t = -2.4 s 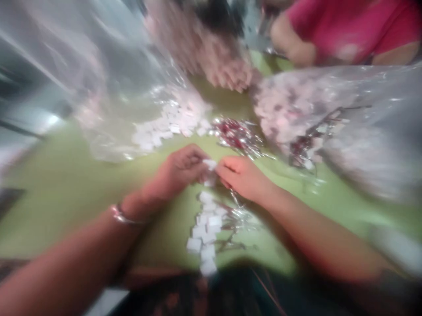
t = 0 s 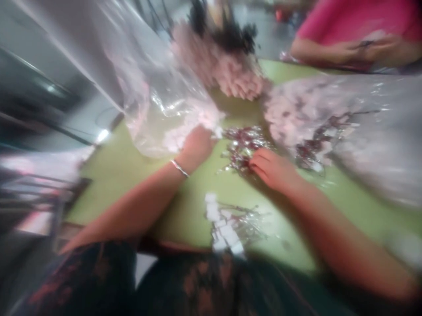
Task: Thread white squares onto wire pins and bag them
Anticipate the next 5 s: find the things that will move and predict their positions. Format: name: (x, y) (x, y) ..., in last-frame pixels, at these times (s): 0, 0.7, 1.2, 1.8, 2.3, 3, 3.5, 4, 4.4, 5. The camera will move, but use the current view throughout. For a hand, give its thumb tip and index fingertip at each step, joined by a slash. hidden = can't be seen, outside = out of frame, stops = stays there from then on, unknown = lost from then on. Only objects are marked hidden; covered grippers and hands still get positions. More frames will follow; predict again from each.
white square: hidden (225, 158) (228, 161) (233, 176) (232, 199) stops
white square: hidden hidden hidden hidden hidden (205, 147) (225, 156) (233, 169) (234, 169) (221, 201)
wire pin: hidden (239, 160) (237, 166) (242, 180) hidden hidden hidden hidden hidden hidden
left hand: (215, 138)/(211, 139) (224, 158)/(229, 155) (228, 163)/(231, 159) (234, 181)/(237, 177) (208, 142)/(210, 145) (204, 148)/(208, 143) (224, 158)/(228, 141) (230, 169)/(240, 165) (230, 169)/(242, 168) (200, 143)/(204, 141)

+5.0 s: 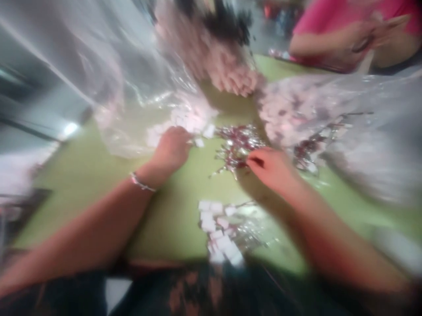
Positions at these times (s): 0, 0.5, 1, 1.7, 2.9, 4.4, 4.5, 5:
white square: hidden hidden hidden (224, 159) (214, 192) (212, 197) stops
wire pin: hidden hidden (240, 162) (233, 168) (225, 191) hidden hidden hidden
left hand: (191, 143)/(195, 140) (198, 143)/(200, 138) (208, 147)/(211, 146) (225, 160)/(226, 158) (206, 148)/(198, 142) (217, 161)/(218, 149) (217, 161)/(217, 150) (218, 162)/(216, 158)
right hand: (249, 162)/(247, 168) (243, 164)/(243, 165) (245, 160)/(242, 165) (239, 170)/(240, 175) (228, 186)/(231, 193) (248, 159)/(243, 165) (249, 160)/(244, 166) (243, 163)/(238, 165)

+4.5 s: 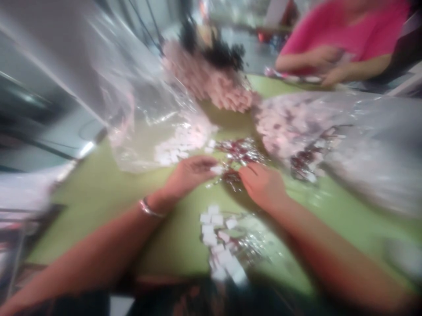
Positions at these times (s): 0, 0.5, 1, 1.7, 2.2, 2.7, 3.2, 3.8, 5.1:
white square: (217, 169) (219, 173) (227, 186) (229, 183) (227, 182) (227, 183) (210, 209) stops
white square: hidden hidden hidden hidden hidden hidden hidden (204, 160) (217, 173)
wire pin: (235, 172) (233, 174) (232, 185) (234, 182) (234, 181) (233, 183) hidden hidden hidden
wire pin: hidden hidden hidden hidden hidden hidden hidden (241, 174) (228, 179)
left hand: (217, 174)/(217, 164) (218, 175)/(216, 172) (226, 187)/(227, 184) (227, 184)/(226, 181) (227, 183)/(226, 180) (227, 184)/(226, 182) (207, 159)/(212, 154) (204, 162)/(208, 158) (218, 171)/(219, 168)
right hand: (247, 172)/(244, 178) (243, 176)/(238, 177) (235, 185)/(235, 190) (233, 183)/(235, 188) (234, 182)/(237, 192) (233, 186)/(235, 192) (229, 195)/(236, 203) (247, 174)/(247, 179) (235, 184)/(237, 191)

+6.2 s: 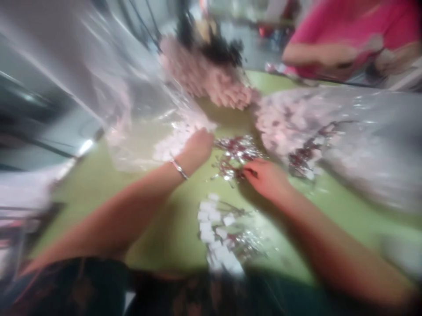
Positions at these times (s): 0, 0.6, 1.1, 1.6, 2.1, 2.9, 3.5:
white square: hidden (216, 167) (220, 172) (224, 184) (218, 194) stops
white square: hidden hidden hidden hidden (184, 151) (215, 167) (218, 171)
wire pin: hidden (232, 172) (231, 174) (230, 185) (233, 201) stops
wire pin: hidden hidden hidden hidden hidden (233, 169) (228, 176)
left hand: (211, 143)/(211, 144) (216, 164)/(217, 162) (220, 171)/(222, 169) (227, 185)/(226, 184) (187, 154)/(182, 154) (216, 168)/(216, 163) (218, 172)/(220, 166)
right hand: (245, 172)/(242, 176) (238, 173)/(235, 177) (238, 176)/(234, 181) (234, 185)/(235, 191) (248, 174)/(247, 181) (239, 169)/(234, 170) (232, 179)/(235, 190)

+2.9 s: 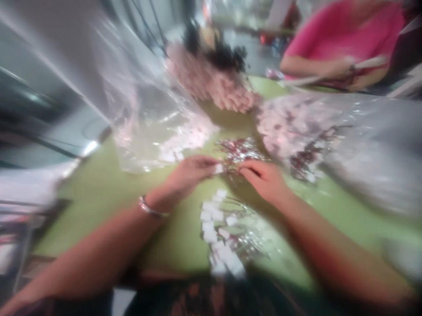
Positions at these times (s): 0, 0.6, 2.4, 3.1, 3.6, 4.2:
white square: hidden hidden hidden (199, 160) (222, 171) (223, 174)
wire pin: hidden hidden hidden (243, 178) (235, 179) (235, 180)
left hand: (220, 169)/(220, 165) (221, 173)/(223, 168) (200, 161)/(201, 167) (200, 161)/(204, 158) (224, 172)/(225, 165) (222, 173)/(224, 168)
right hand: (242, 170)/(237, 171) (234, 181)/(238, 191) (256, 186)/(256, 188) (247, 175)/(251, 184) (240, 181)/(239, 188) (239, 182)/(237, 191)

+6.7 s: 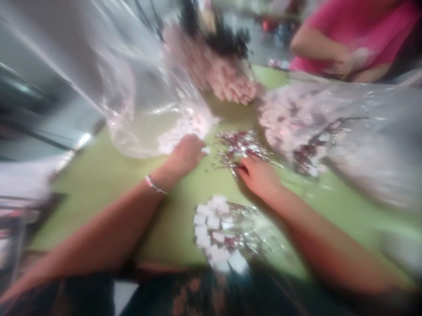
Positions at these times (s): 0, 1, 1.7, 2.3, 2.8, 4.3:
white square: (206, 150) (208, 153) (222, 162) (226, 170) (214, 190) (214, 190)
wire pin: hidden (237, 160) (233, 166) (232, 173) hidden hidden
left hand: (205, 152)/(205, 150) (210, 155)/(212, 151) (222, 162)/(224, 158) (226, 170)/(227, 168) (200, 145)/(204, 147) (215, 156)/(218, 151)
right hand: (241, 168)/(242, 170) (242, 159)/(238, 161) (241, 168)/(236, 172) (234, 175)/(232, 181) (232, 177)/(236, 187) (234, 177)/(238, 186)

